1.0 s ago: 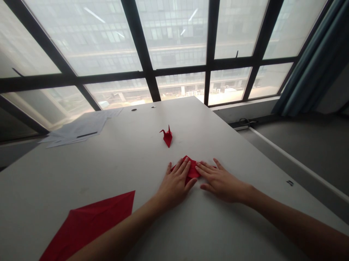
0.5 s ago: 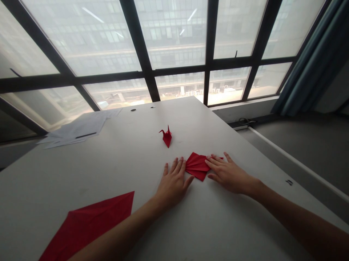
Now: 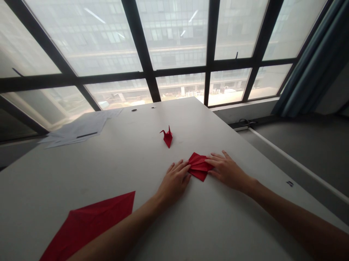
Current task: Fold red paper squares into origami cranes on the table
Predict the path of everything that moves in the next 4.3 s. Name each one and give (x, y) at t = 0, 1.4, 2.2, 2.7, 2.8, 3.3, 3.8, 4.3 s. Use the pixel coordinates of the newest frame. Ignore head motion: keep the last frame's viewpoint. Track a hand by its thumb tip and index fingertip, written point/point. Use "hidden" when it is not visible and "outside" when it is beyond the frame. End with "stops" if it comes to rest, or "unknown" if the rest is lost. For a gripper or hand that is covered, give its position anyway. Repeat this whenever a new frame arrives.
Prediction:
left hand: (190, 174)/(193, 165) (192, 176)/(196, 177) (191, 171)/(192, 166) (190, 171)/(195, 164) (195, 178)/(202, 169) (195, 180)/(197, 170) (187, 175)/(196, 165) (186, 168)/(188, 157)
right hand: (209, 170)/(202, 161) (210, 176)/(202, 169) (211, 163)/(207, 160) (210, 163)/(206, 158) (210, 164)/(206, 159) (209, 168)/(201, 165) (208, 170)/(200, 165) (209, 172)/(203, 170)

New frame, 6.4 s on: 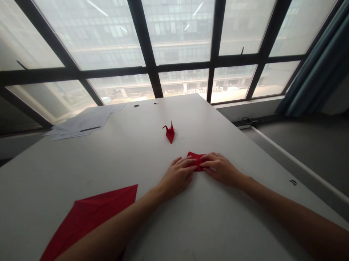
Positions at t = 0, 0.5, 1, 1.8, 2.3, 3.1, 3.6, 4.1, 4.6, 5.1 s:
partly folded red origami paper: (197, 162) (201, 159) (206, 171) (202, 174) (202, 174) (209, 172) (204, 170) (203, 165) stops
left hand: (194, 174)/(202, 168) (192, 169)/(189, 155) (197, 177)/(202, 166) (198, 179)/(202, 163) (194, 171)/(190, 157) (196, 174)/(201, 165) (197, 176)/(199, 175) (195, 173)/(197, 173) stops
right hand: (205, 168)/(200, 168) (205, 172)/(201, 167) (212, 160)/(208, 152) (203, 175)/(197, 169) (204, 176)/(197, 171) (210, 159)/(205, 157) (208, 168)/(206, 165) (207, 167)/(199, 160) unknown

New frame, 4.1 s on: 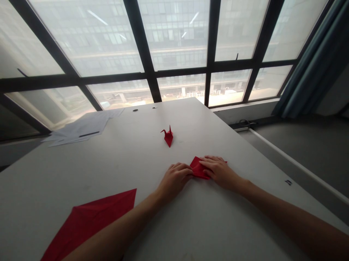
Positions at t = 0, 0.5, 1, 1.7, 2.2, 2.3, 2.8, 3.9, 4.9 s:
partly folded red origami paper: (201, 168) (201, 170) (200, 170) (195, 168) (193, 169) (193, 169) (191, 166) (194, 162) (194, 163)
left hand: (193, 176)/(195, 175) (192, 175)/(195, 175) (190, 176)/(193, 176) (186, 168)/(188, 161) (183, 162)/(185, 172) (184, 163)/(189, 170) (189, 169)/(193, 164) (196, 182)/(197, 166) (189, 170)/(192, 166)

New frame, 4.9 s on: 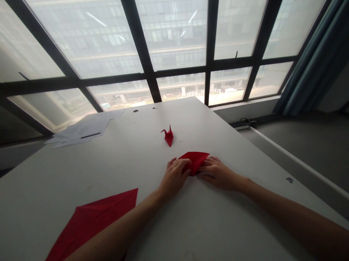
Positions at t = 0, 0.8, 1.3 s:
partly folded red origami paper: (194, 162) (196, 170) (200, 169)
left hand: (189, 169)/(192, 165) (188, 173)/(193, 157) (196, 178)/(201, 164)
right hand: (202, 177)/(194, 174) (206, 165)/(199, 164) (208, 162)/(205, 163)

